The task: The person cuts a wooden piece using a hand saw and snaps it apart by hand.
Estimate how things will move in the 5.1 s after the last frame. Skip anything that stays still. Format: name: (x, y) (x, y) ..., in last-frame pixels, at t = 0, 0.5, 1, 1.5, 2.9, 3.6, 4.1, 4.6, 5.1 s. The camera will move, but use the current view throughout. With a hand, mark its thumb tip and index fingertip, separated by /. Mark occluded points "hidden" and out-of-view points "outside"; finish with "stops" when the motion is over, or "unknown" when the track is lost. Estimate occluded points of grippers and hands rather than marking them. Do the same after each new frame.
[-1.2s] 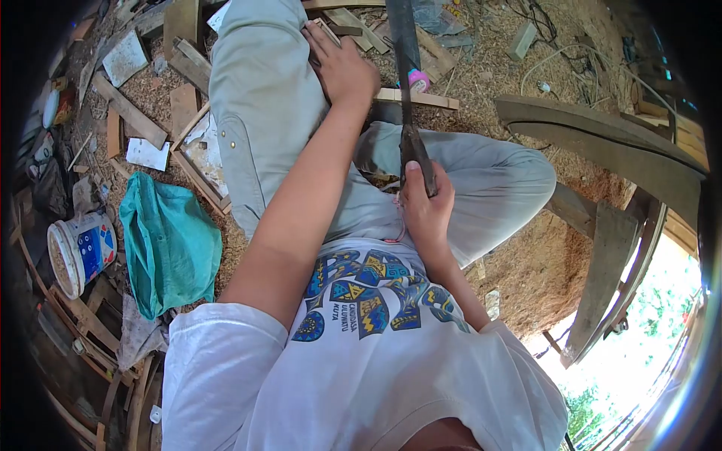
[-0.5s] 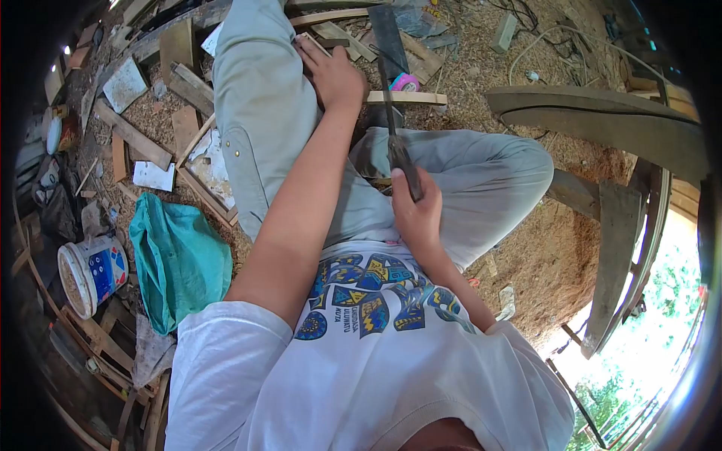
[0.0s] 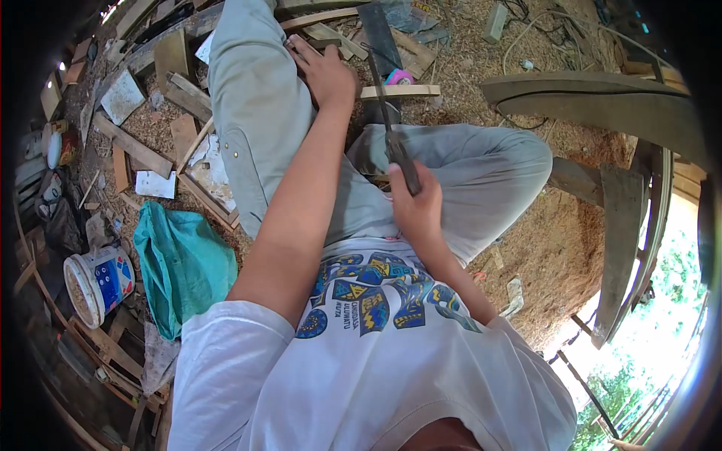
hand saw with dark handle: (386, 117) (383, 114) (383, 117) (385, 116) (382, 101) (381, 98) (389, 117) (385, 111) (385, 105)
right hand: (392, 163)/(397, 175) (390, 154)/(396, 170) (390, 161)/(396, 173) (394, 157)/(399, 172) (394, 147)/(398, 158) (388, 136)/(395, 151) (397, 153)/(401, 166) (392, 149)/(398, 164) (389, 141)/(393, 157)

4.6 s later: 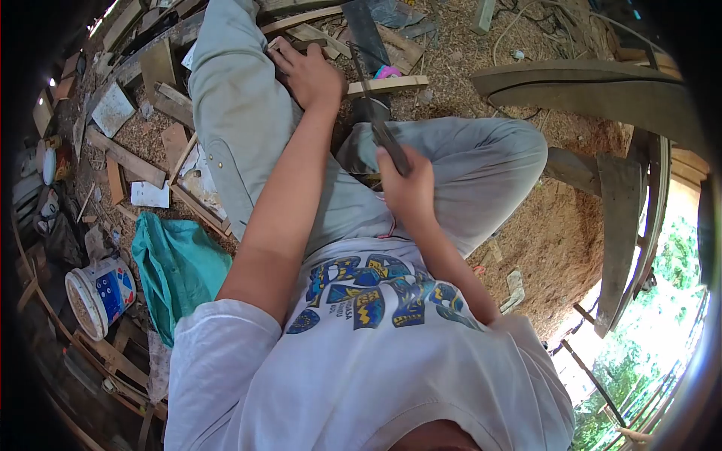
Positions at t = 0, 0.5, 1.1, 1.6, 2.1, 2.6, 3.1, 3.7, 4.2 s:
hand saw with dark handle: (371, 110) (370, 104) (367, 85) (442, 57) (433, 59) stops
long pale wooden strip: (359, 88) (359, 88) (361, 95) (360, 97) (378, 81) (389, 73) (359, 90) (348, 99) (379, 50)
left hand: (322, 60)/(318, 50) (323, 61)/(317, 51) (328, 63)/(317, 52) (334, 60)/(322, 53) (376, 88)/(372, 73) (431, 91)/(420, 70) (399, 102)/(381, 88) (395, 117)/(368, 107) (378, 52)/(355, 46)
right hand: (380, 149)/(387, 163) (376, 141)/(381, 157) (372, 110)/(376, 121) (445, 67)/(451, 83) (451, 60)/(454, 61) (453, 101)/(472, 91) (419, 107)/(440, 107) (422, 114)/(429, 123) (407, 86)/(410, 83)

